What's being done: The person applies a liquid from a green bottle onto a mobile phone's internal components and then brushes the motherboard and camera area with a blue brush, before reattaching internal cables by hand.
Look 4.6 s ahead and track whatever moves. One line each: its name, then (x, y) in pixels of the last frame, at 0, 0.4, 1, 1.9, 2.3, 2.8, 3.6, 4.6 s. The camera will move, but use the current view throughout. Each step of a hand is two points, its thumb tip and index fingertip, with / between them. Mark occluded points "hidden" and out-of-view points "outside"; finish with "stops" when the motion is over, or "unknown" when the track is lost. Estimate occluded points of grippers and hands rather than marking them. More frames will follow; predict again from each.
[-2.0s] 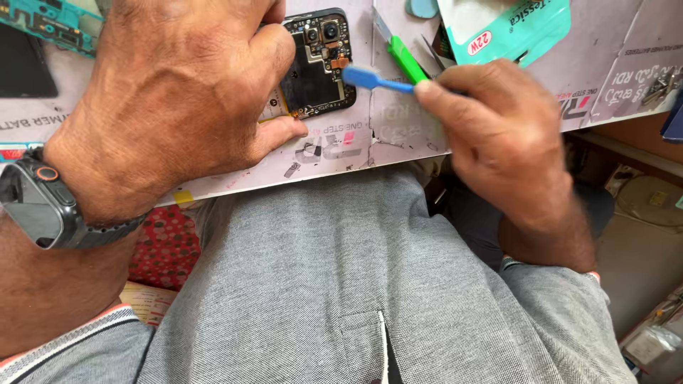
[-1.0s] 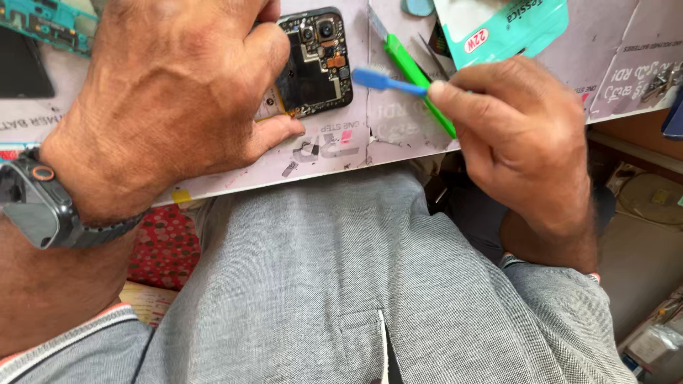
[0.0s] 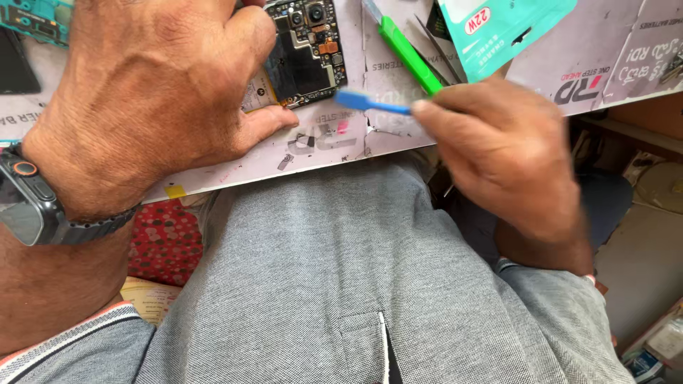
blue brush: (391, 108) (397, 95) (413, 51) (409, 58) (370, 39) (397, 18) (381, 29) (381, 31)
left hand: (284, 120)/(239, 44) (286, 110)/(243, 31) (277, 119)/(233, 47) (282, 124)/(236, 50) stops
right hand: (422, 116)/(417, 102) (424, 104)/(416, 92) (460, 67)/(455, 51) (446, 71)/(447, 44) (416, 50)/(414, 26) (440, 46)/(432, 17) (413, 47)/(413, 26) (415, 46)/(409, 27)

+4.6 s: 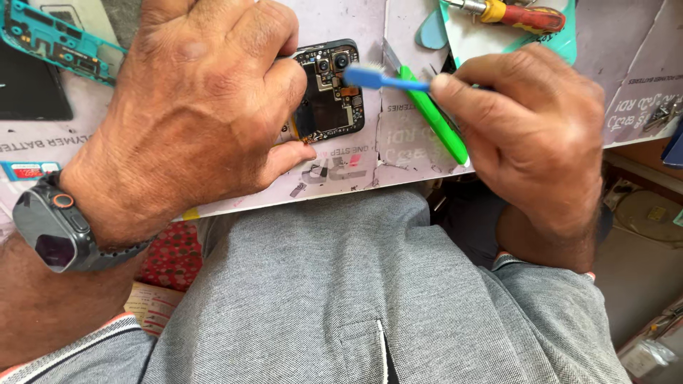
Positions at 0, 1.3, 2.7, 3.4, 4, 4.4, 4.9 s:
blue brush: (407, 84) (395, 74) (389, 67) (392, 70) (408, 60) (405, 55) (401, 67)
left hand: (308, 161)/(272, 97) (305, 159)/(324, 90) stops
right hand: (436, 99)/(434, 86) (436, 56)/(427, 53) (434, 42)/(427, 42) (435, 46)/(428, 47) (465, 63)/(454, 51) (450, 61)/(433, 54) (469, 63)/(443, 58)

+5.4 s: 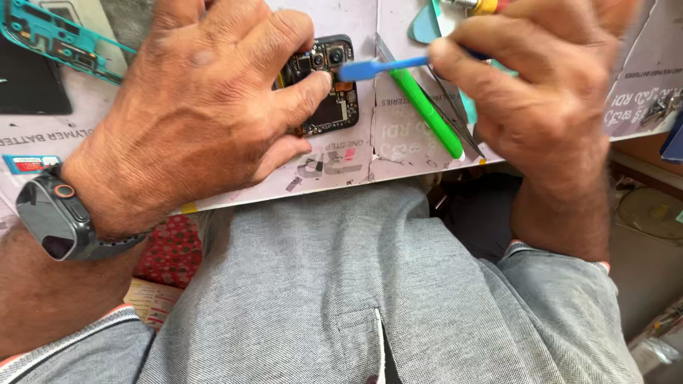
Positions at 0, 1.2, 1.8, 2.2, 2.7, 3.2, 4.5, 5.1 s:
blue brush: (401, 64) (401, 43) (389, 35) (391, 51) (402, 50) (373, 43) (379, 62) (371, 50)
left hand: (306, 149)/(308, 85) (301, 160)/(319, 93) (300, 158)/(316, 94) (298, 157)/(303, 95) (295, 156)/(295, 83) (295, 156)/(294, 88) stops
right hand: (459, 58)/(437, 53) (446, 38)/(430, 35) (442, 57)/(421, 42) (450, 58)/(426, 44) (450, 49)/(429, 44) (437, 56)/(418, 44) (420, 67)/(408, 56) (419, 54)/(406, 44)

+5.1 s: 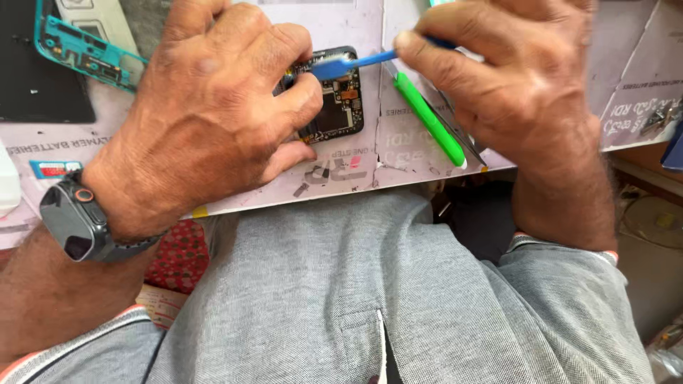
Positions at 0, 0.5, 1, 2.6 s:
blue brush: (375, 58) (375, 60) (387, 41) hidden
left hand: (305, 158)/(303, 96) (304, 158)/(303, 94) (304, 160)/(301, 99) (235, 197)/(204, 225)
right hand: (421, 61)/(408, 52) (426, 64)/(416, 55) (438, 60)/(422, 50) unknown

